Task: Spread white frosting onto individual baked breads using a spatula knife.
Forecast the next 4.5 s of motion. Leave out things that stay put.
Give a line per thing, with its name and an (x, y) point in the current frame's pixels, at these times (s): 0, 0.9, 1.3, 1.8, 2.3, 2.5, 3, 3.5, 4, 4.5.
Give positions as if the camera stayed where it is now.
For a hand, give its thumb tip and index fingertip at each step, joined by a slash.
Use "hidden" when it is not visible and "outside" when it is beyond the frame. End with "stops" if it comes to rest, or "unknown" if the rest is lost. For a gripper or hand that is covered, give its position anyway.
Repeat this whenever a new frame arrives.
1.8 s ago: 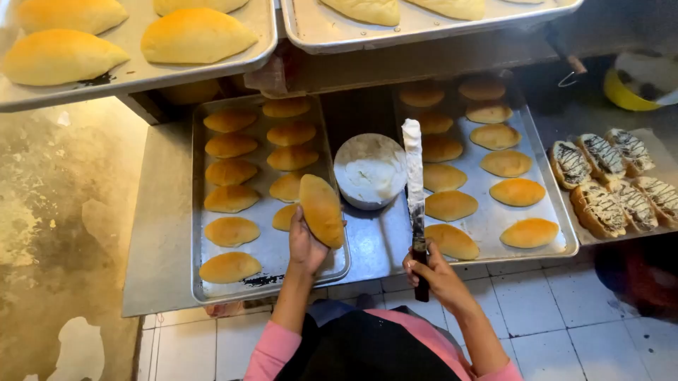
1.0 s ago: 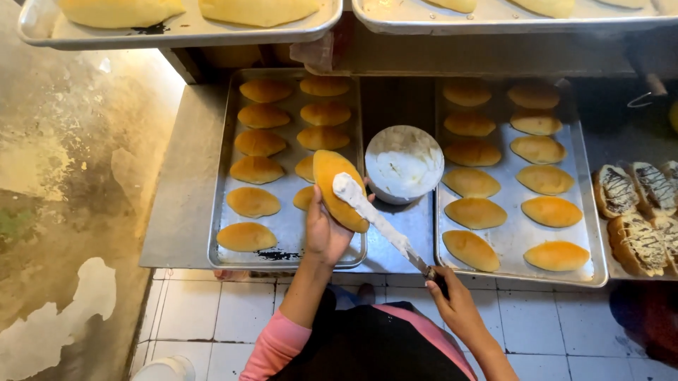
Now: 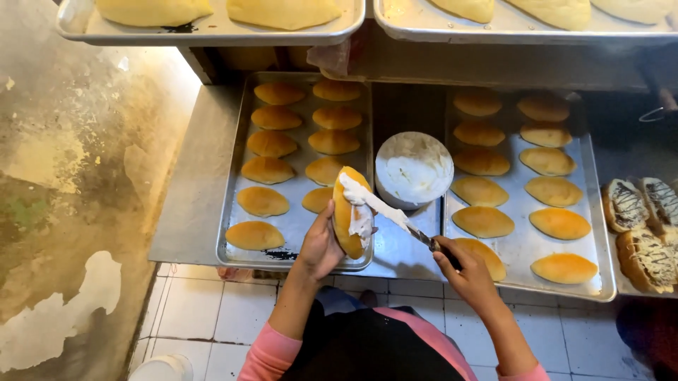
black-handled frosting spatula: (403, 220) (420, 254) (424, 244) (422, 243) (421, 215) (434, 202) (432, 224) (440, 212) (415, 236) (434, 223)
oval golden bread roll: (353, 212) (356, 204) (358, 207) (353, 200) (363, 210) (368, 218) (366, 225) (362, 225) (357, 214) (366, 213)
left hand: (328, 201)/(359, 192) (333, 192)/(360, 191) (334, 190)/(368, 187) (328, 190)/(354, 181) (344, 206)/(361, 192) (348, 214)/(367, 202) (346, 214)/(368, 203) (344, 213)/(373, 203) (338, 202)/(364, 187) (348, 200)/(377, 190)
right hand: (435, 256)/(437, 241) (470, 269)/(475, 250) (466, 262)/(470, 245) (461, 261)/(469, 244) (464, 243)/(472, 226) (470, 237)/(479, 224) (470, 249)/(478, 232) (468, 250)/(478, 235) (448, 268)/(454, 253) (461, 261)/(464, 247)

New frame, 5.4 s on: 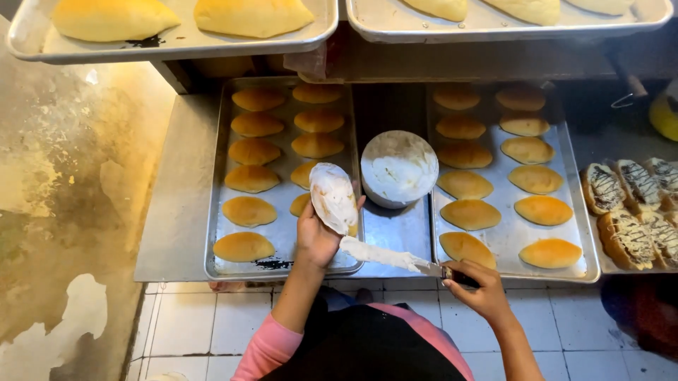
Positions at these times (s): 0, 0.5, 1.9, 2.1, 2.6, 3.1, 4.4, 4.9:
black-handled frosting spatula: (411, 262) (400, 265) (359, 254) (368, 279) (356, 265) (444, 210) (405, 208) (414, 236)
oval golden bread roll: (334, 199) (299, 212) (245, 166) (224, 156) (256, 168) (313, 216) (309, 236) (309, 236)
oval golden bread roll: (303, 205) (303, 205) (303, 205) (303, 205) (303, 205) (303, 205) (262, 154) (252, 157)
left hand: (314, 192)/(331, 173) (304, 206)/(319, 192) (290, 184)/(311, 174) (277, 177)/(297, 165) (296, 175)/(316, 169) (331, 217)/(339, 219) (318, 191)/(328, 195) (322, 191)/(332, 200)
right hand: (443, 282)/(444, 264) (426, 256)/(428, 240) (378, 290)/(387, 276) (388, 311)/(394, 298) (380, 294)/(385, 283) (447, 251)/(440, 243) (419, 236)/(424, 227) (429, 246)/(419, 251)

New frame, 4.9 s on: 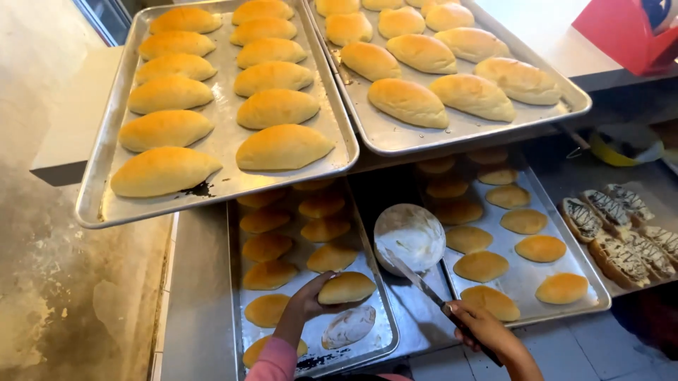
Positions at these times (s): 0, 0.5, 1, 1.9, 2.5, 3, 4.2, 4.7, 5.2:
black-handled frosting spatula: (435, 298) (448, 277) (429, 282) (493, 282) (446, 287) (417, 289) (398, 276) (377, 300) (384, 295)
oval golden bread roll: (346, 288) (390, 253) (450, 225) (584, 284) (451, 297) (311, 302) (233, 313) (244, 321) (241, 330)
left hand: (336, 271)/(346, 277) (340, 258)/(371, 244) (367, 233)/(393, 219) (411, 255)/(415, 233) (358, 264)/(378, 247) (319, 271)/(351, 261) (298, 283)/(318, 264) (304, 281)/(321, 261) (299, 282)/(327, 267)
right hand: (453, 306)/(443, 311) (474, 312)/(448, 303) (447, 332)/(452, 314) (543, 330)/(535, 301) (489, 333)/(485, 305) (457, 340)/(454, 314) (434, 326)/(429, 299) (414, 345)/(409, 317) (425, 338)/(417, 312)

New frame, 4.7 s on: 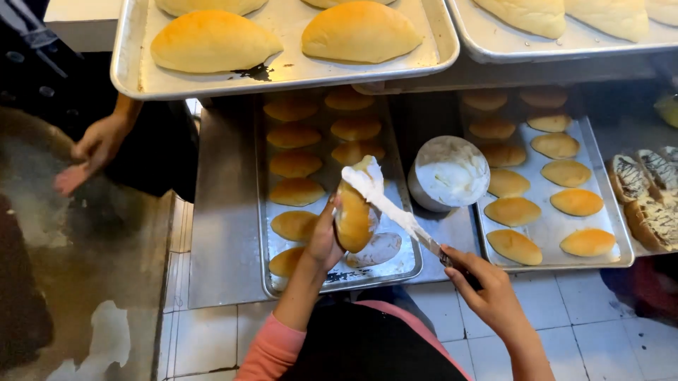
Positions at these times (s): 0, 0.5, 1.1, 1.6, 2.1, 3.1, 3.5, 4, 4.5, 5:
black-handled frosting spatula: (413, 228) (420, 224) (426, 237) (416, 225) (411, 235) (368, 224) (372, 210) (393, 258) (375, 241) (394, 216)
oval golden bread roll: (358, 204) (358, 207) (355, 206) (359, 205) (330, 196) (319, 191) (336, 199) (330, 192) (331, 189) (345, 188)
left hand: (338, 200)/(355, 183) (334, 200)/(361, 190) (338, 203)/(348, 173) (334, 199)/(353, 176) (305, 199)/(312, 171) (296, 199)/(294, 171) (312, 202)/(312, 171) (301, 193)/(317, 170) (303, 189)/(323, 168) (314, 186)/(339, 166)
right hand: (447, 272)/(445, 247) (458, 268)/(452, 243) (470, 274)/(463, 248) (457, 264)/(452, 237) (450, 273)/(446, 247) (394, 264)/(397, 241) (401, 260)/(400, 235) (428, 293)/(426, 270) (396, 277)/(396, 256) (414, 262)/(414, 241)

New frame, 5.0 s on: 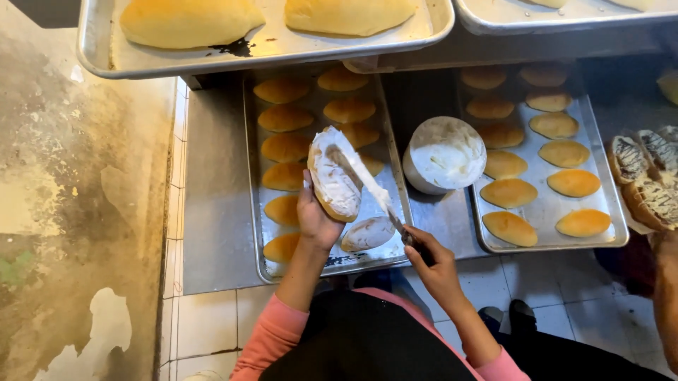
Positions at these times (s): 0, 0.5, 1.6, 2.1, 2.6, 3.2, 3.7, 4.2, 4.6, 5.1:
black-handled frosting spatula: (386, 203) (403, 231) (429, 221) (401, 236) (395, 224) (389, 191) (401, 191) (411, 194) (408, 209) (400, 210)
oval golden bread roll: (335, 175) (349, 169) (394, 164) (366, 160) (343, 147) (302, 140) (321, 155) (331, 171) (324, 174) (320, 181)
left hand: (303, 172)/(329, 152) (307, 170)/(315, 147) (335, 157)/(358, 138) (315, 155)/(330, 132) (306, 147)/(331, 127) (281, 157)/(302, 135) (309, 162)/(319, 134) (315, 170)/(337, 147) (308, 171)/(324, 146) (308, 176)/(327, 152)
right hand: (406, 250)/(406, 229) (416, 275)/(425, 264) (446, 264)/(451, 247) (430, 272)/(434, 254) (416, 261)/(421, 246) (412, 228)/(416, 211) (447, 210)/(442, 194) (450, 223)/(448, 202) (447, 237)/(445, 216) (438, 241)/(432, 219)

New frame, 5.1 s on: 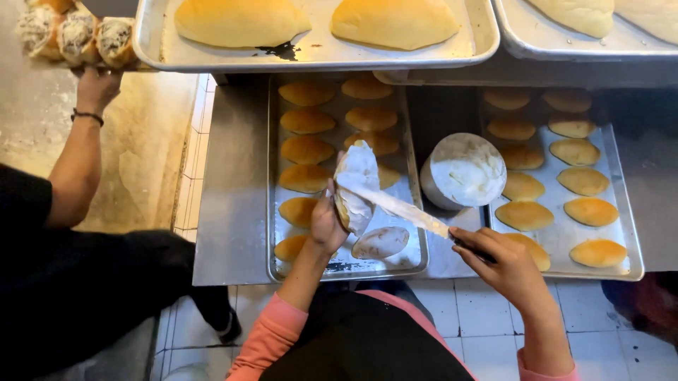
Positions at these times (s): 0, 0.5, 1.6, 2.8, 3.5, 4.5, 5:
black-handled frosting spatula: (421, 219) (421, 210) (497, 232) (451, 184) (445, 237) (458, 219) (466, 209)
oval golden bread roll: (357, 187) (364, 194) (466, 165) (466, 165) (466, 165) hidden hidden
oval golden bread roll: (388, 176) (388, 176) (378, 173) (431, 151) (421, 137) (425, 151) (435, 157)
left hand: (330, 179)/(349, 157) (333, 181)/(358, 169) (364, 165)/(356, 157) (389, 157)/(398, 143) (369, 147)/(389, 133) (374, 155)/(403, 148) (383, 160)/(410, 157)
right hand: (457, 253)/(453, 231) (447, 248)/(448, 227) (504, 273)/(510, 257) (461, 237)/(457, 219) (474, 284)/(468, 265) (489, 256)/(483, 235) (499, 248)/(494, 225)

